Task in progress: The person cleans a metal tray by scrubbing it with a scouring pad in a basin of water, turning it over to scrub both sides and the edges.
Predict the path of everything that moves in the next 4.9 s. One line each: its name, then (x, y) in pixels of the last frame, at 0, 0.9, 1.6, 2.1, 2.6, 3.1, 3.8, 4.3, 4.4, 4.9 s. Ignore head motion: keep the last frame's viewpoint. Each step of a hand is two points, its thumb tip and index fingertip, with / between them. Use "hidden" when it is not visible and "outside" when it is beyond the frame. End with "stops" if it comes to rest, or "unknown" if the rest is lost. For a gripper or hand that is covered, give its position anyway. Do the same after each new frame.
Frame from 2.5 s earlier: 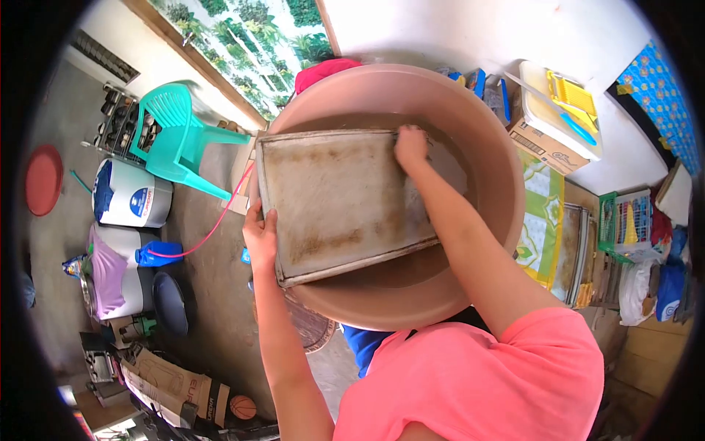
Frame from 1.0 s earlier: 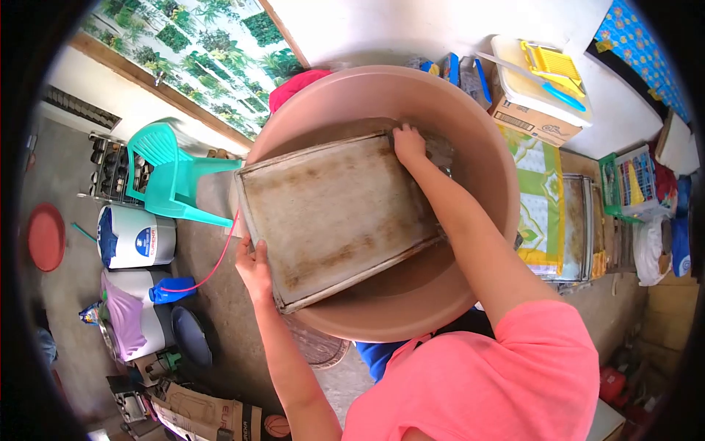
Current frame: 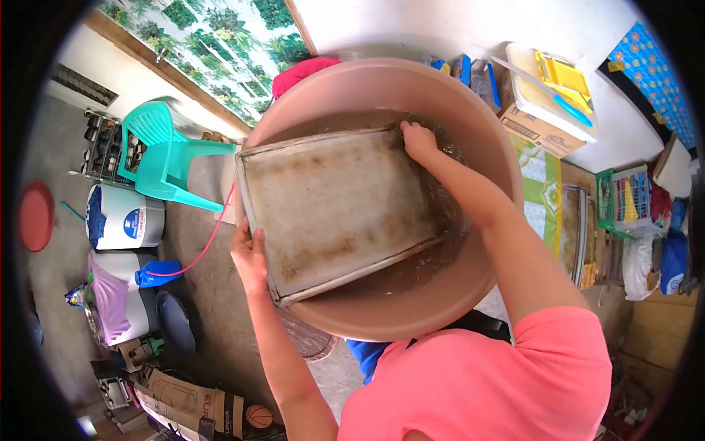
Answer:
dark steel scouring pad: (402, 135) (388, 154) hidden hidden (436, 206) (411, 156) (358, 137) hidden hidden hidden
right hand: (409, 138)/(408, 134) (392, 151)/(391, 148) (401, 137)/(402, 134) (389, 133)/(390, 129) (443, 207)/(442, 204) (418, 156)/(417, 155) (363, 135)/(359, 130) (394, 131)/(394, 129) (378, 137)/(378, 134) (400, 134)/(402, 131)

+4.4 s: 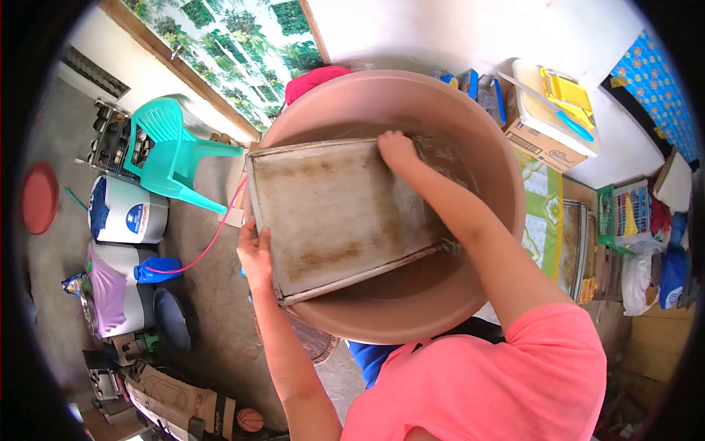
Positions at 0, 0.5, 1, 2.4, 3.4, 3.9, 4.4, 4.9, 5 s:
stained rectangular metal tray: (339, 214) (347, 212) (344, 216) (344, 226) (295, 250) (298, 244) (306, 244) stops
dark steel scouring pad: hidden hidden (432, 192) (430, 210) (434, 200) (415, 217) (415, 224) (415, 229) (414, 231)
left hand: (265, 229)/(254, 219) (267, 228)/(256, 218) (264, 228)/(254, 217) (250, 243)/(251, 240) (221, 325)/(222, 321) (224, 317)/(217, 312) (227, 315)/(217, 309) stops
right hand: (386, 147)/(387, 144) (408, 145)/(409, 142) (439, 192)/(439, 191) (431, 204)/(430, 198) (428, 188)/(424, 190) (414, 228)/(414, 217) (411, 253)/(406, 247) (425, 241)/(421, 233) (423, 239)/(419, 231)

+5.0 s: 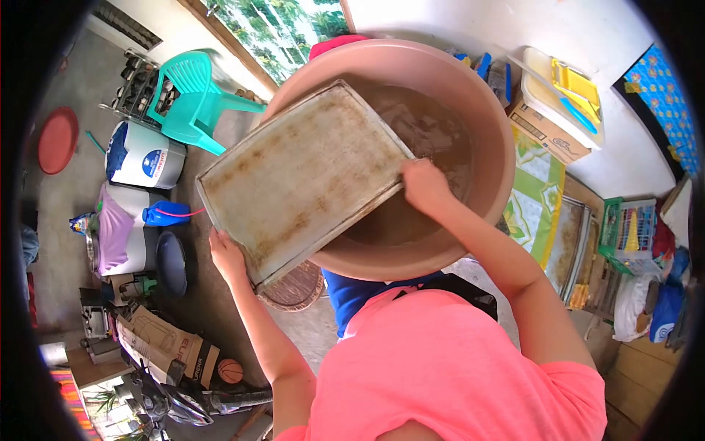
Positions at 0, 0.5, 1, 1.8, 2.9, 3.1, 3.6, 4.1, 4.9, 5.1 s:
dark steel scouring pad: (403, 176) (365, 206) hidden hidden (413, 168) (360, 214) (387, 195) (417, 173) (391, 195) (383, 201)
right hand: (410, 186)/(407, 177) (375, 211)/(370, 204) (382, 206)/(381, 198) (345, 226)/(344, 220) (414, 176)/(411, 171) (370, 219)/(366, 209) (399, 197)/(396, 191) (422, 175)/(417, 167) (333, 233)/(329, 231) (392, 205)/(382, 202)

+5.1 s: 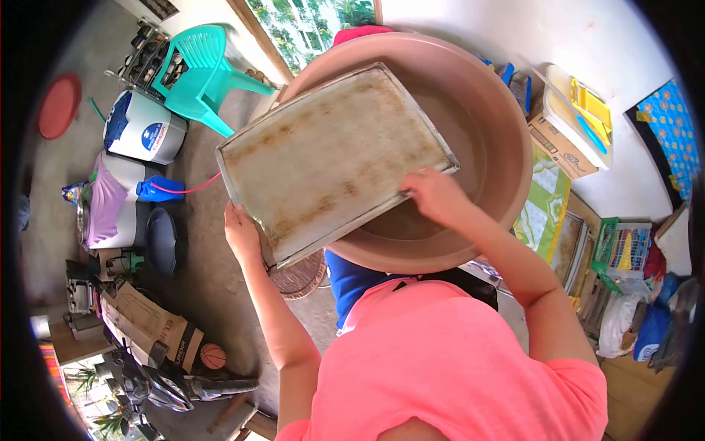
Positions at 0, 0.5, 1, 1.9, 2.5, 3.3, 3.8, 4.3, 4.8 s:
stained rectangular metal tray: (333, 161) (338, 161) (353, 157) (411, 93) (384, 108) (392, 113) (395, 111) (401, 103) (390, 112)
dark steel scouring pad: (408, 192) (429, 185) (471, 175) hidden hidden hidden (430, 122) (440, 116) (426, 122)
left hand: (238, 206)/(230, 201) (240, 201)/(232, 196) (245, 194)/(238, 189) (307, 140)/(309, 140) (290, 138)/(294, 147) (300, 132)/(308, 147) (305, 128)/(310, 146) (306, 90)/(307, 99) (292, 101)/(300, 103)
right hand: (415, 197)/(406, 192) (439, 191)/(428, 183) (462, 154)/(456, 161) (529, 105)/(525, 109) (472, 129)/(494, 128) (475, 185)/(473, 170) (421, 124)/(424, 116) (434, 114)/(435, 104) (414, 119)/(416, 114)

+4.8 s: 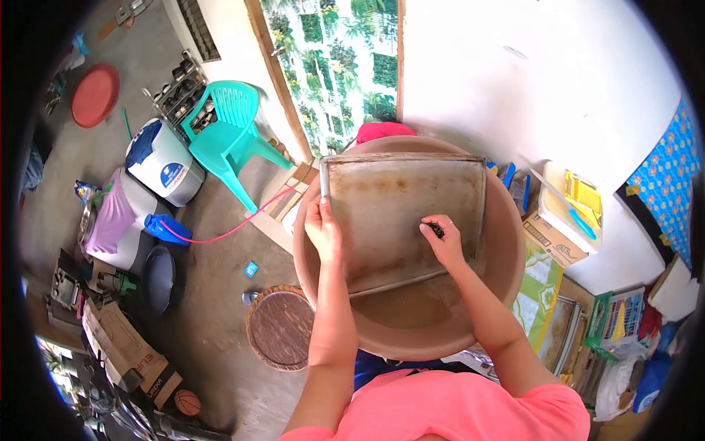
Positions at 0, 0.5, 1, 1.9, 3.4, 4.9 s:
dark steel scouring pad: (434, 229) (324, 178) (372, 173) (392, 167) (364, 166) hidden
right hand: (424, 227)/(426, 221) (322, 178)/(324, 169) (366, 167)/(367, 164) (386, 164)/(389, 161) (360, 171)/(357, 161) (330, 188)/(334, 186)

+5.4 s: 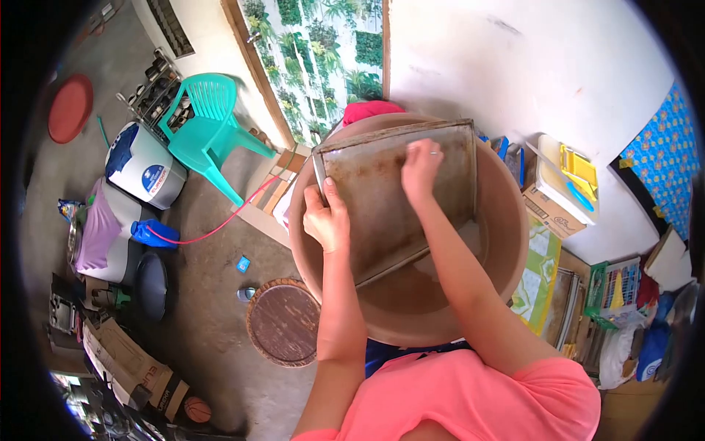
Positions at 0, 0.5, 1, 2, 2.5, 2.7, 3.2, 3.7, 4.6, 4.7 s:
stained rectangular metal tray: (397, 198) (401, 190) (393, 188) (389, 182) (390, 180) (389, 182) (393, 185) (397, 189) (408, 195) (408, 198)
dark steel scouring pad: hidden (368, 176) hidden hidden hidden (381, 193) (388, 217) (393, 237) (432, 223) (431, 222)
left hand: (328, 180)/(327, 200) (326, 179)/(322, 197) (320, 184)/(317, 196) (314, 185)/(312, 193) (312, 183)/(312, 200) (308, 184)/(307, 200) (311, 184)/(305, 193) (316, 191)/(295, 197) (349, 174)/(323, 164) (370, 161)/(347, 142)
right hand: (412, 148)/(413, 149) (374, 175)/(373, 173) (407, 148)/(411, 146) (419, 136)/(422, 131) (451, 146)/(456, 147) (383, 195)/(388, 189) (433, 207)/(450, 207) (389, 246)/(409, 231) (428, 243)/(431, 224) (427, 242)/(430, 223)

